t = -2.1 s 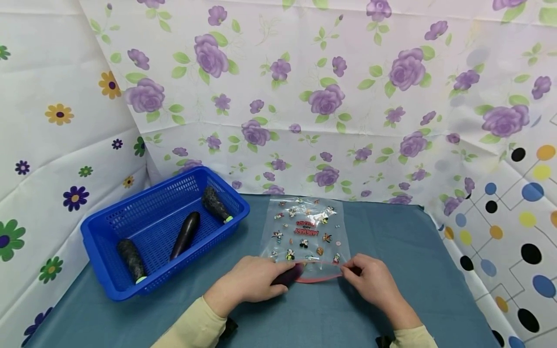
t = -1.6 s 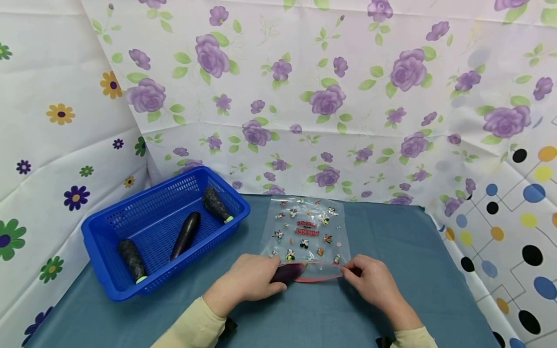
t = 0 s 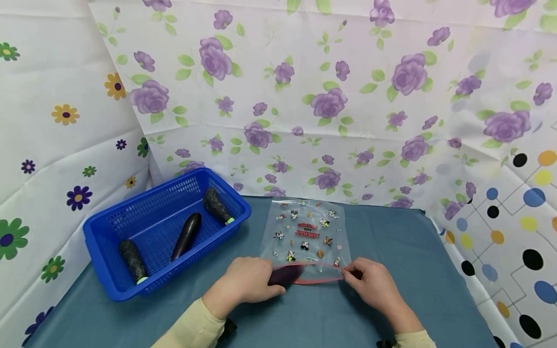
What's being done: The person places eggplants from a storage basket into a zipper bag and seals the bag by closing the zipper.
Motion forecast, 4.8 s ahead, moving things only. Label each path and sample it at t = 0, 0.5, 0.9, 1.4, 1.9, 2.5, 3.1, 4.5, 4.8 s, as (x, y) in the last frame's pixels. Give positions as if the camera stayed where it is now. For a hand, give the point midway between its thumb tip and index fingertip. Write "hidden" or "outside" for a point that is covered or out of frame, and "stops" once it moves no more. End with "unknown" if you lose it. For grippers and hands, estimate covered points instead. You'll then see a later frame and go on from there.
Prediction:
smooth purple eggplant: (278, 279) (282, 278) (285, 278) (286, 279) (286, 279) (287, 279) (289, 279) (294, 283) (295, 283)
left hand: (274, 282) (272, 280) (273, 279) (276, 281) (276, 286) (276, 285) (273, 284) (282, 294) (283, 294)

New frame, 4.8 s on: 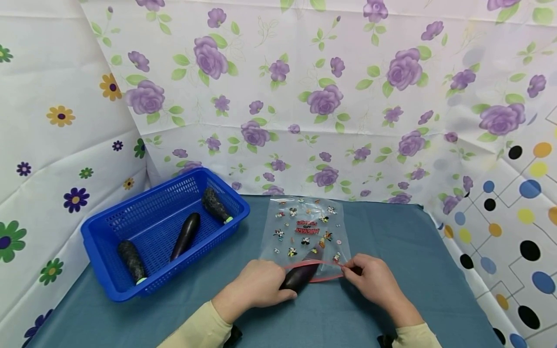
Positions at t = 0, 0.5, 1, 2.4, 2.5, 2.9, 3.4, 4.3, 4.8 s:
smooth purple eggplant: (294, 280) (295, 280) (297, 278) (308, 260) (308, 259) (309, 258) (309, 258) (310, 254) (311, 251)
left hand: (283, 291) (283, 289) (283, 285) (288, 278) (288, 277) (290, 275) (294, 270) (299, 263) (300, 265)

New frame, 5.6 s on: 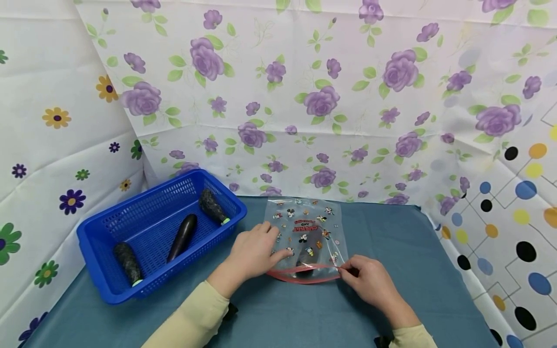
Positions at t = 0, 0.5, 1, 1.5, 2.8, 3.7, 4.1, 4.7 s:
left hand: (280, 245) (263, 223) (248, 203) (241, 192) (225, 188) (220, 195) stops

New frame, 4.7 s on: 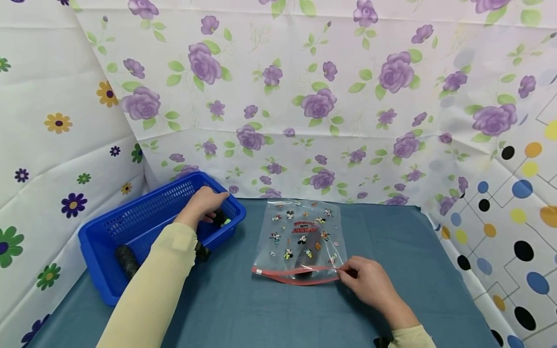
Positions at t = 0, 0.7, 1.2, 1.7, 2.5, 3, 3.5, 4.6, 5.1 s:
mottled dark eggplant with green stem: (215, 212) (218, 211) (216, 211) (216, 212) (213, 212) (211, 207) (214, 201) (223, 191) (235, 188)
left hand: (222, 195) (205, 193) (217, 207) (218, 210) (214, 204) (209, 198) (209, 191) (216, 180) (225, 177)

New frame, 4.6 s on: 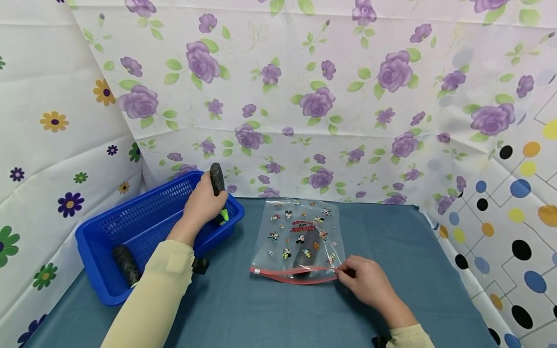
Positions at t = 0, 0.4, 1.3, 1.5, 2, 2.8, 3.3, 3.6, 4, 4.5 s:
mottled dark eggplant with green stem: (219, 190) (229, 188) (247, 198) (251, 202) (258, 214) (266, 232) (273, 241) (278, 245) (283, 251) (286, 260)
left hand: (215, 180) (223, 176) (243, 186) (247, 191) (255, 202) (264, 219) (271, 228) (275, 232) (281, 238) (286, 247)

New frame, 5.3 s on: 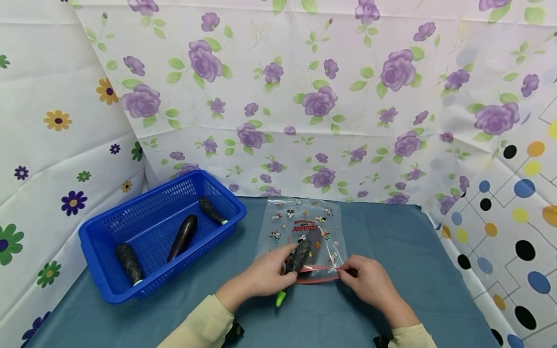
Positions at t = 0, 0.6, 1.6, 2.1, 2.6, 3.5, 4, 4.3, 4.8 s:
mottled dark eggplant with green stem: (294, 269) (298, 275) (299, 284) (298, 287) stops
left hand: (295, 256) (299, 263) (304, 275) (303, 279) (303, 280) (298, 285) stops

